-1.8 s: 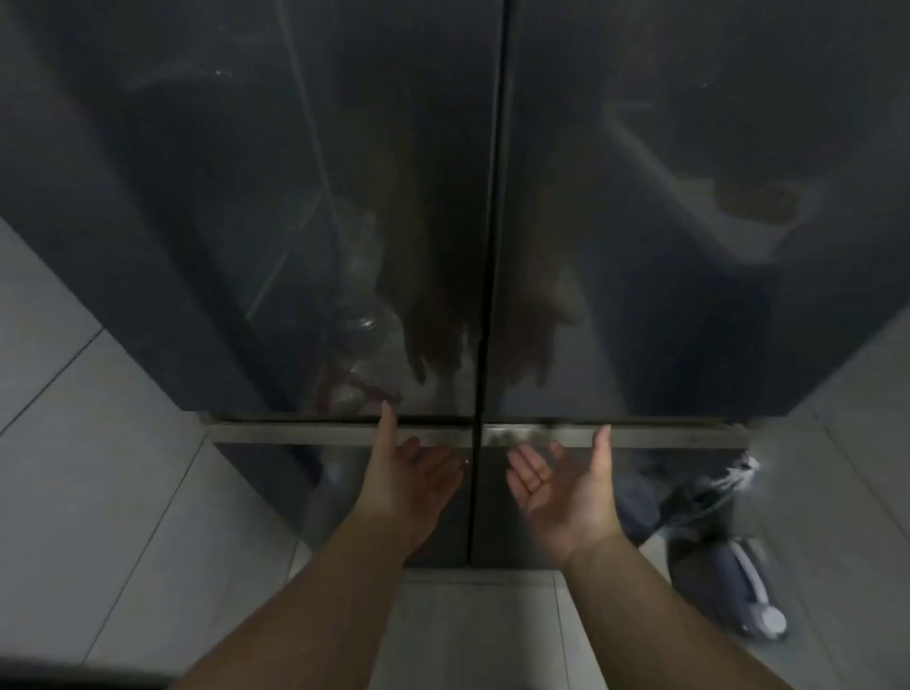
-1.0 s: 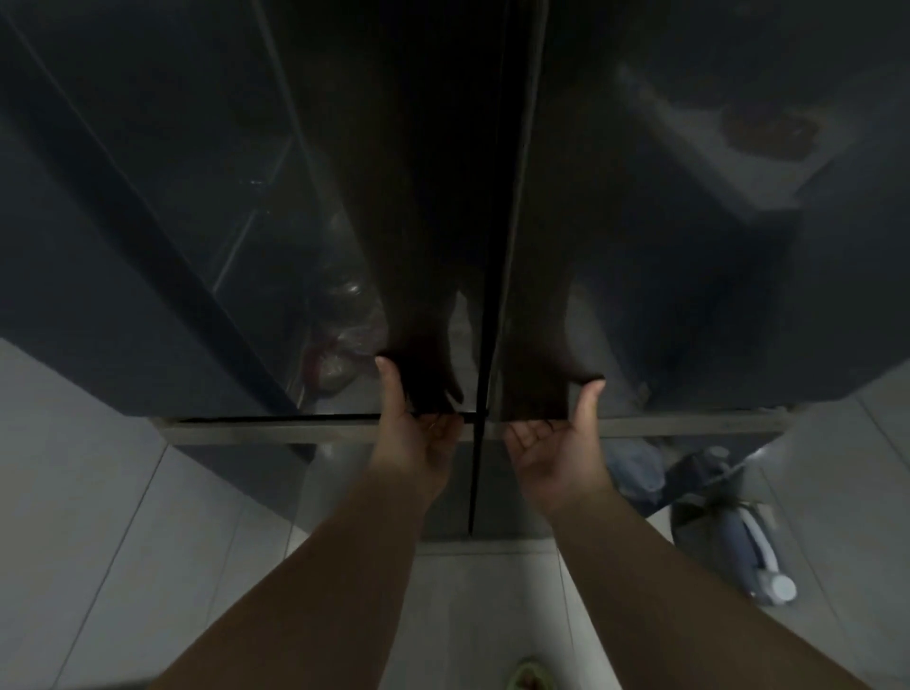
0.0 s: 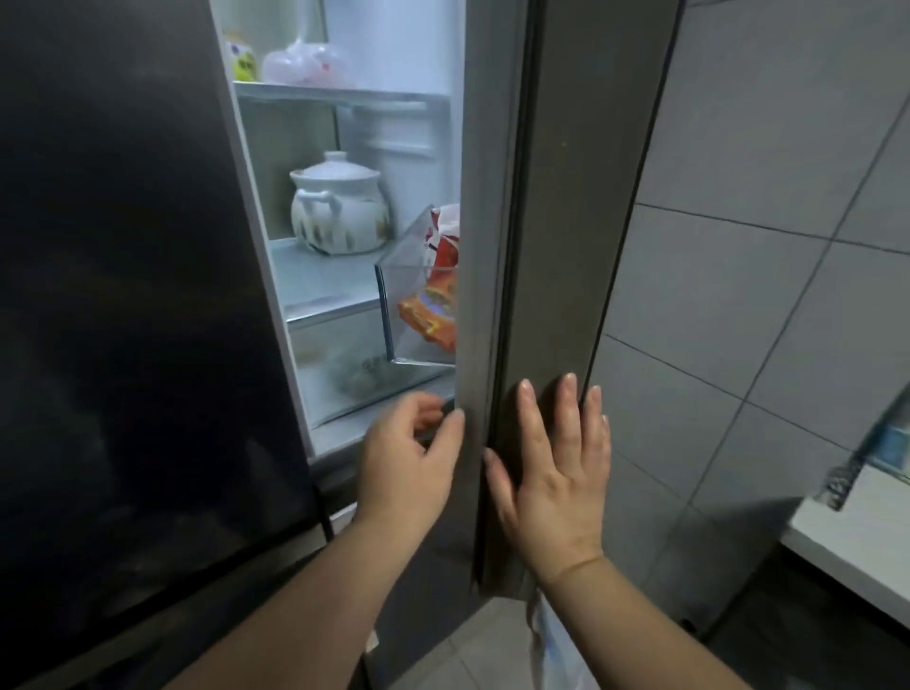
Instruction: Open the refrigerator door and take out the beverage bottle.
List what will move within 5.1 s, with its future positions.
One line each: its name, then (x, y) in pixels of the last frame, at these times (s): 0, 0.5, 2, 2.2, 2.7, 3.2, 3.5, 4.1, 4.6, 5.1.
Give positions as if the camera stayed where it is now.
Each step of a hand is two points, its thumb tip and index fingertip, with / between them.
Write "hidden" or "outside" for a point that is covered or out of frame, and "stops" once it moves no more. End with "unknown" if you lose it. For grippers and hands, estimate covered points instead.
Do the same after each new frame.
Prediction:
dark gray right refrigerator door: (547, 270) (677, 212) (703, 174) stops
dark gray left refrigerator door: (135, 313) (135, 313) (135, 313) (135, 313) (135, 313) (103, 199) (126, 204) (128, 196) outside hidden
left hand: (460, 415)/(452, 407) (578, 327)/(573, 271) (589, 309)/(608, 237) (440, 303)/(446, 242) (316, 309)/(309, 257) (313, 316)/(311, 259) (316, 320)/(308, 263) (283, 397)/(275, 337) (171, 481)/(157, 350) outside
right hand: (494, 442)/(531, 380) (604, 406)/(688, 316) (663, 298)/(689, 232) (518, 340)/(509, 283) (259, 380)/(268, 332) (253, 386)/(243, 377) (252, 412)/(267, 355) (267, 475)/(290, 354) outside/(168, 563) outside

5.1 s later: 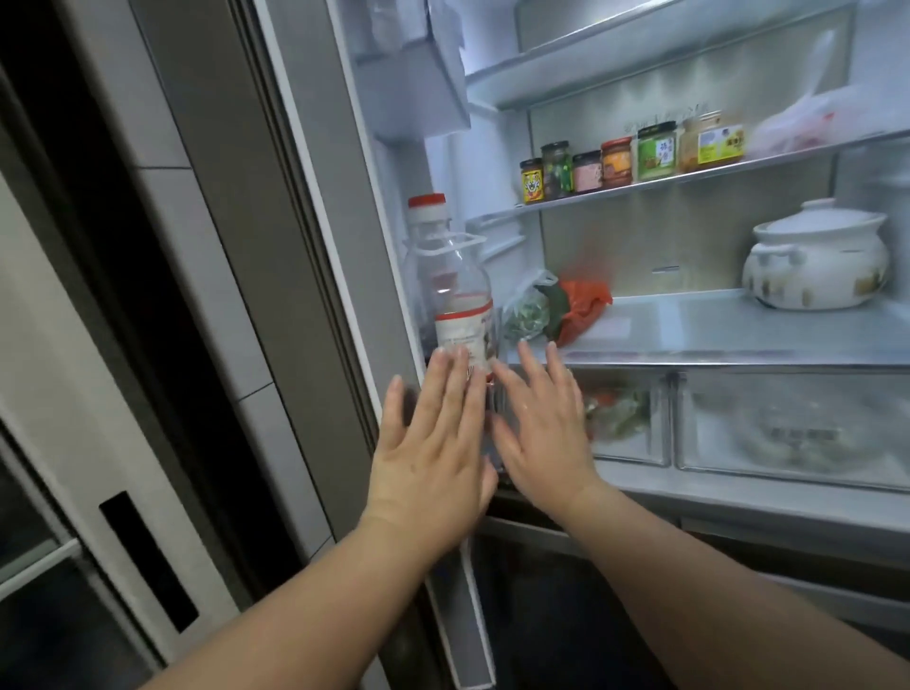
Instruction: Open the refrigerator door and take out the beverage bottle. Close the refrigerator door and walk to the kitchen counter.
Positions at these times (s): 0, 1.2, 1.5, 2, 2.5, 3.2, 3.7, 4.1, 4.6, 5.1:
dark gray left refrigerator door: (327, 270) (316, 208) (316, 208) (316, 208) (316, 208) (316, 208) (316, 208) (492, 267) (559, 291) (545, 293)
large plastic bottle of dark beverage: (455, 306) (455, 306) (431, 269) (413, 267) (438, 196) (610, 287) (720, 442) (764, 474) (832, 493) (804, 495)
red bottle cap: (427, 201) (427, 201) (395, 186) (378, 180) (411, 103) (611, 115) (737, 299) (765, 358) (826, 386) (817, 397)
left hand: (482, 453)/(460, 372) (360, 252)/(310, 225) (398, 280)/(342, 215) (413, 290)/(358, 207) (448, 234)/(399, 156) (666, 279)/(604, 179) (587, 449)/(636, 355) (643, 415)/(684, 357) (685, 465)/(722, 412) (688, 408)/(701, 369)
right hand: (492, 412)/(497, 358) (360, 271)/(354, 202) (337, 259)/(340, 205) (335, 252)/(338, 203) (369, 181)/(379, 111) (565, 206)/(598, 95) (685, 353)/(726, 285) (722, 405)/(754, 351) (790, 434)/(817, 380) (778, 435)/(805, 387)

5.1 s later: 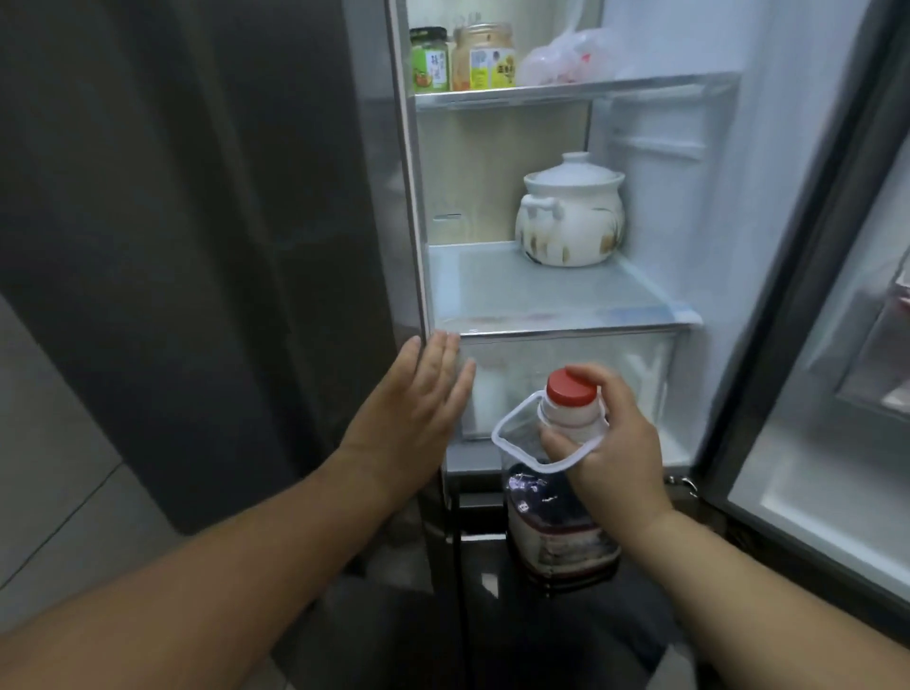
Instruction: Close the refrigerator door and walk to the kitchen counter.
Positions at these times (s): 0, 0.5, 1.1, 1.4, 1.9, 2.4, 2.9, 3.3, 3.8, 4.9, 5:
dark gray right refrigerator door: (839, 370) (839, 370) (839, 370) (839, 370) (839, 370) (839, 370) (839, 370) (839, 370) outside (878, 456) (801, 444)
dark gray left refrigerator door: (227, 256) (303, 258) (452, 460) stops
large plastic bottle of dark beverage: (559, 491) (580, 480) (614, 509) (656, 589) outside outside outside outside outside outside (465, 675)
red bottle cap: (572, 386) (604, 380) (646, 407) (698, 479) outside outside outside outside outside (497, 562) (470, 549)
left hand: (445, 413)/(462, 356) (477, 365)/(505, 313) (557, 403)/(571, 319) (734, 557)/(732, 451) outside outside unknown
right hand: (536, 435)/(560, 380) (566, 416)/(598, 368) (603, 438)/(649, 380) (638, 507)/(721, 434) outside outside unknown

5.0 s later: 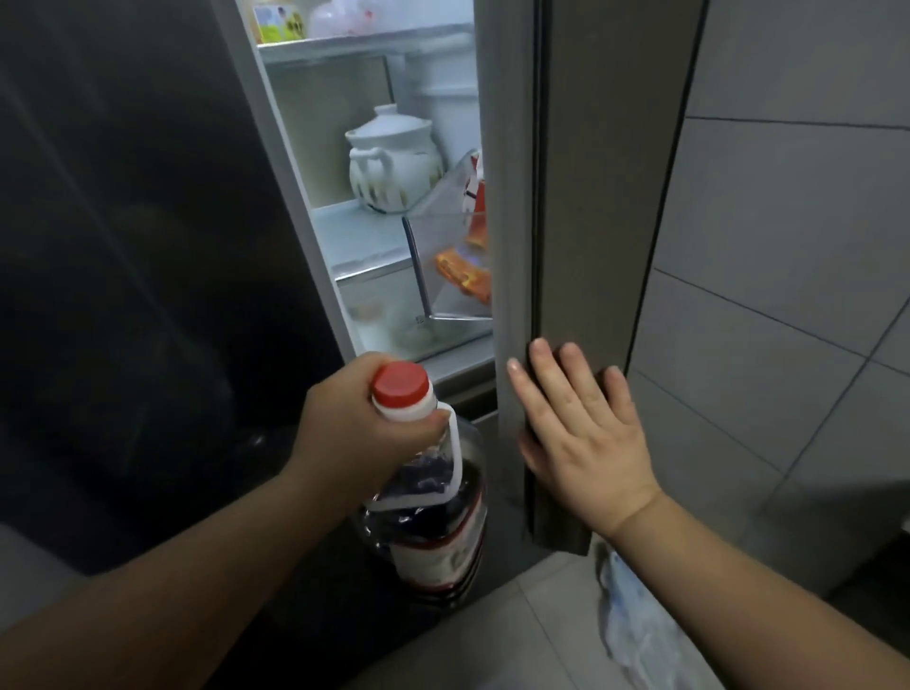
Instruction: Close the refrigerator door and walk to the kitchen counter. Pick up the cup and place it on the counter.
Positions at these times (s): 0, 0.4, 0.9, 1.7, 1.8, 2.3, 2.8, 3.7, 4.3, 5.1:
dark gray right refrigerator door: (576, 249) (500, 265) (484, 275) (457, 302) (454, 303) (483, 277) (483, 277) hidden hidden hidden
large plastic bottle of dark beverage: (424, 498) (390, 498) (387, 506) (418, 486) (419, 488) (469, 486) (657, 536) hidden hidden hidden
red bottle cap: (400, 383) (366, 401) (364, 429) (394, 426) (397, 427) (460, 416) (694, 466) hidden hidden hidden
left hand: (450, 422)/(420, 382) (415, 432)/(385, 396) (407, 450)/(377, 427) (428, 442)/(405, 423) (429, 444)/(407, 423) (494, 437)/(469, 411) (731, 516)/(707, 455) unknown
right hand: (525, 410)/(521, 353) (549, 420)/(567, 432) (460, 419)/(441, 440) (421, 376)/(411, 410) (420, 377)/(412, 412) (481, 496)/(471, 400) (611, 548)/(688, 446) unknown

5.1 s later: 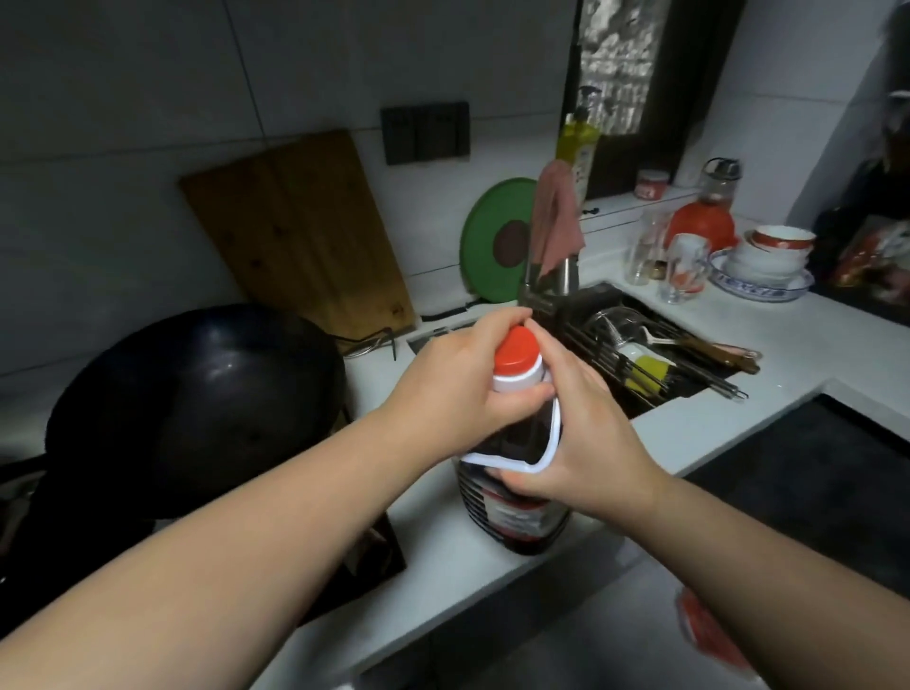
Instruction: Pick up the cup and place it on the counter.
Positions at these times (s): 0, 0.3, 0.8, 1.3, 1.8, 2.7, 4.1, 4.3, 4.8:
large plastic bottle of dark beverage: (515, 458) (449, 391) (427, 393) (429, 403) (427, 396) stops
red bottle cap: (515, 350) (455, 297) (425, 302) (424, 314) stops
clear glass cup with handle: (684, 267) (684, 267) (684, 267) (684, 267) (684, 267) (684, 267) (669, 276) (638, 317) (504, 438)
left hand: (558, 386)/(533, 305) (490, 321)/(464, 267) (448, 311)/(411, 279) (449, 323)/(402, 300) (491, 337)/(468, 285) (727, 265)/(720, 247) (664, 268)/(674, 281) (620, 311)/(631, 326) (480, 441)/(495, 454)
right hand: (471, 459)/(518, 314) (424, 380)/(458, 280) (428, 374)/(414, 284) (439, 386)/(424, 298) (495, 364)/(484, 302) (731, 274)/(733, 244) (665, 295)/(658, 267) (636, 339)/(633, 304) (493, 481)/(501, 422)

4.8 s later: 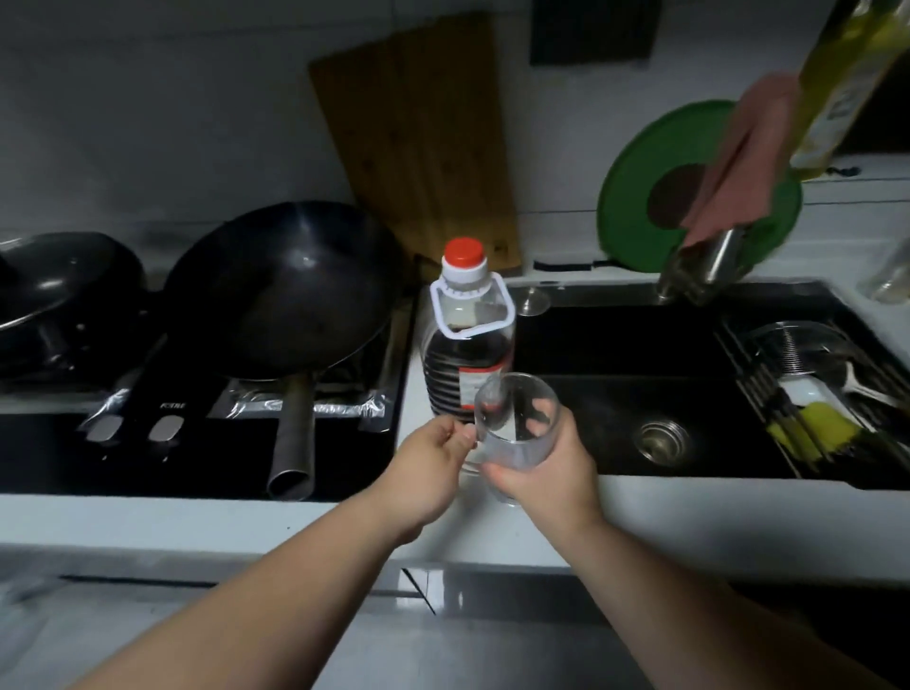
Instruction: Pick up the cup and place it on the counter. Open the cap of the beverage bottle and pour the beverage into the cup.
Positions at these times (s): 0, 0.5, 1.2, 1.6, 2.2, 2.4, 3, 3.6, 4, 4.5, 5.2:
red bottle cap: (464, 252) (464, 252) (464, 252) (464, 252) (460, 250) (454, 243) (456, 239) (457, 237) (556, 314) (534, 486) (551, 463)
clear glass cup with handle: (515, 431) (459, 450) stops
left hand: (473, 423)/(482, 445) (412, 444)/(413, 462) (390, 394)/(389, 392) (485, 285)/(423, 238) (497, 289)/(465, 269) (490, 295)/(461, 273) (497, 287)/(460, 273) (500, 285)/(459, 269) (500, 285)/(458, 269) (498, 283)/(461, 268) (526, 337)/(498, 261)
right hand: (481, 472)/(524, 412) (415, 486)/(471, 430) (484, 491)/(495, 420) (443, 246)/(467, 227) (451, 258)/(451, 249) (427, 246)/(472, 250) (428, 253)/(464, 249) (454, 250)/(428, 231) (538, 342)/(556, 313) (523, 536)/(519, 479) (514, 357)/(525, 341)

